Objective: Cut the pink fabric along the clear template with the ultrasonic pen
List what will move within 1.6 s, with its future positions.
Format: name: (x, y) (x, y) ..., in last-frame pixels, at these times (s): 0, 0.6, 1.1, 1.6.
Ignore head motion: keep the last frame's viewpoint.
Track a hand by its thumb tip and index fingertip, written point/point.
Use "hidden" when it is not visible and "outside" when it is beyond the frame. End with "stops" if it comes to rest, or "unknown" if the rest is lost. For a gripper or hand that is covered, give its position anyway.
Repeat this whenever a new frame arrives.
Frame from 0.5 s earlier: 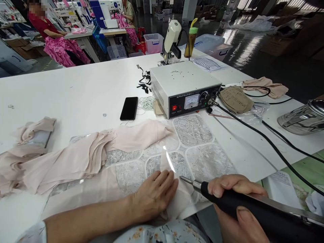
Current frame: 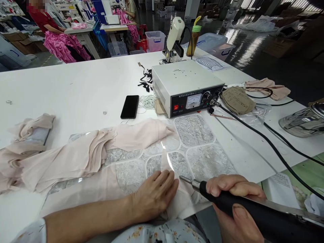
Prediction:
black ultrasonic pen: (251, 208) (245, 206) (266, 233) (273, 242)
pale pink fabric piece: (177, 197) (176, 197) (165, 205) (163, 202)
left hand: (171, 189)/(178, 181) (171, 190)/(178, 182) (168, 191)/(174, 188) (167, 187)/(174, 180)
right hand: (235, 202)/(236, 197) (224, 193)/(226, 190) (244, 218)/(242, 212) (237, 226)/(237, 215)

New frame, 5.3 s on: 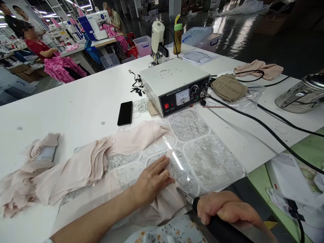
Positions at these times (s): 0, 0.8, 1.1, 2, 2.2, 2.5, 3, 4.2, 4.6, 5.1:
black ultrasonic pen: (220, 226) (234, 207) (235, 205) (236, 200) (236, 199) (235, 198) (235, 191) (243, 182) (260, 188) (250, 173)
pale pink fabric piece: (165, 201) (166, 199) (167, 199) (168, 198) (168, 197) (168, 196) (167, 195) (167, 195) (166, 196) (169, 193)
left hand: (173, 180)/(166, 180) (175, 182)/(166, 181) (174, 183)/(166, 181) (174, 182)/(165, 181) (174, 182)/(166, 181) (174, 182)/(165, 181) (174, 182)/(166, 181) (174, 182)/(165, 180) (166, 177)/(171, 166) (160, 201)/(155, 193)
right hand: (227, 238)/(224, 227) (215, 198)/(214, 191) (214, 198)/(213, 189) unknown

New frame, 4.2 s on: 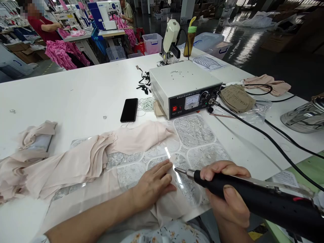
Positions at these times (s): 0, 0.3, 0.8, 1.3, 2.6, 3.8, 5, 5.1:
black ultrasonic pen: (248, 196) (271, 211) (265, 202) (260, 196) stops
pale pink fabric piece: (169, 201) (167, 203) (169, 199) (167, 208) (90, 208) (65, 176) hidden hidden
pale pink fabric piece: (89, 194) (89, 194) (89, 194) (89, 194) (115, 187) (93, 161) hidden hidden
left hand: (176, 188)/(166, 185) (169, 182)/(174, 171) (160, 206)/(156, 198) (158, 205)/(159, 209) (63, 226)/(75, 223) (40, 172)/(51, 168) (114, 210)/(116, 213) (112, 220)/(115, 221)
right hand: (224, 182)/(226, 175) (248, 197)/(248, 187) unknown

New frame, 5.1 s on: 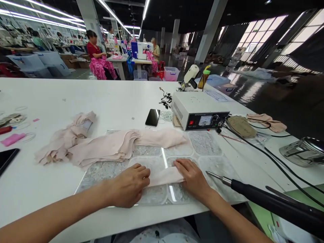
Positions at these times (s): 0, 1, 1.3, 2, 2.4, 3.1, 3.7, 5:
black ultrasonic pen: (268, 202) (268, 202) (268, 202) (268, 202) (268, 202) (268, 202) (287, 215) (280, 199)
pale pink fabric piece: (163, 175) (173, 166) (167, 160) (172, 168) (168, 167) (164, 173) (162, 176) (162, 173)
left hand: (137, 192)/(140, 193) (160, 181)/(159, 186) (156, 152)/(151, 157) (167, 178)/(167, 183) (179, 178)/(186, 182) (190, 178)/(196, 180) (187, 179)/(194, 183) (187, 178)/(192, 181)
right hand: (186, 174)/(173, 164) (200, 173)/(191, 163) (198, 158)/(189, 153) (203, 177)/(196, 171) (200, 177)/(197, 163) (211, 185)/(205, 180) (242, 198)/(248, 189) (256, 186)/(255, 177)

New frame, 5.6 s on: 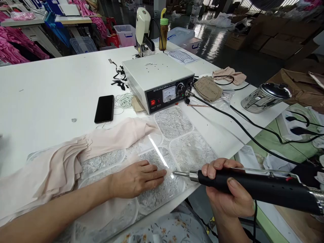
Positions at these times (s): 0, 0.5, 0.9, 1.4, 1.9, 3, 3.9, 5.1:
black ultrasonic pen: (253, 186) (248, 186) (242, 188) (236, 186) (241, 193) (212, 198) (210, 208) (209, 206)
pale pink fabric piece: (122, 197) (120, 198) (120, 198) (119, 199) (118, 200) (112, 204) (114, 205) (114, 206)
right hand: (229, 177)/(226, 168) (225, 176)/(224, 169) (224, 177)/(224, 172) (217, 174)/(218, 170) (220, 179)/(220, 173) (201, 179)/(203, 175) (203, 188)/(203, 185) (204, 188)/(205, 183)

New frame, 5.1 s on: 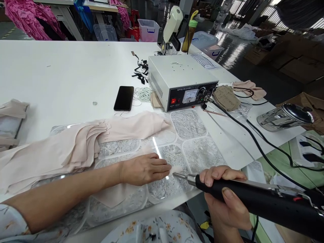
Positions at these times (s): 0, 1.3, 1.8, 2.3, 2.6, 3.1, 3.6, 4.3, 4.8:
black ultrasonic pen: (251, 198) (266, 190) (264, 188) (258, 184) (252, 182) (242, 188) (242, 189) (238, 188) (235, 188)
pale pink fabric piece: (127, 188) (127, 178) stops
left hand: (162, 175)/(169, 175) (159, 170)/(168, 171) (159, 170)/(158, 169) (158, 170)/(156, 173) (157, 165)/(157, 174) (158, 164)/(155, 177) stops
right hand: (226, 187)/(226, 183) (232, 174)/(234, 168) (233, 173)/(233, 167) (232, 173)/(233, 166) (230, 173)/(231, 164) (224, 180)/(223, 172) (220, 179)/(220, 172) (214, 178)/(216, 173) (211, 178)/(213, 175)

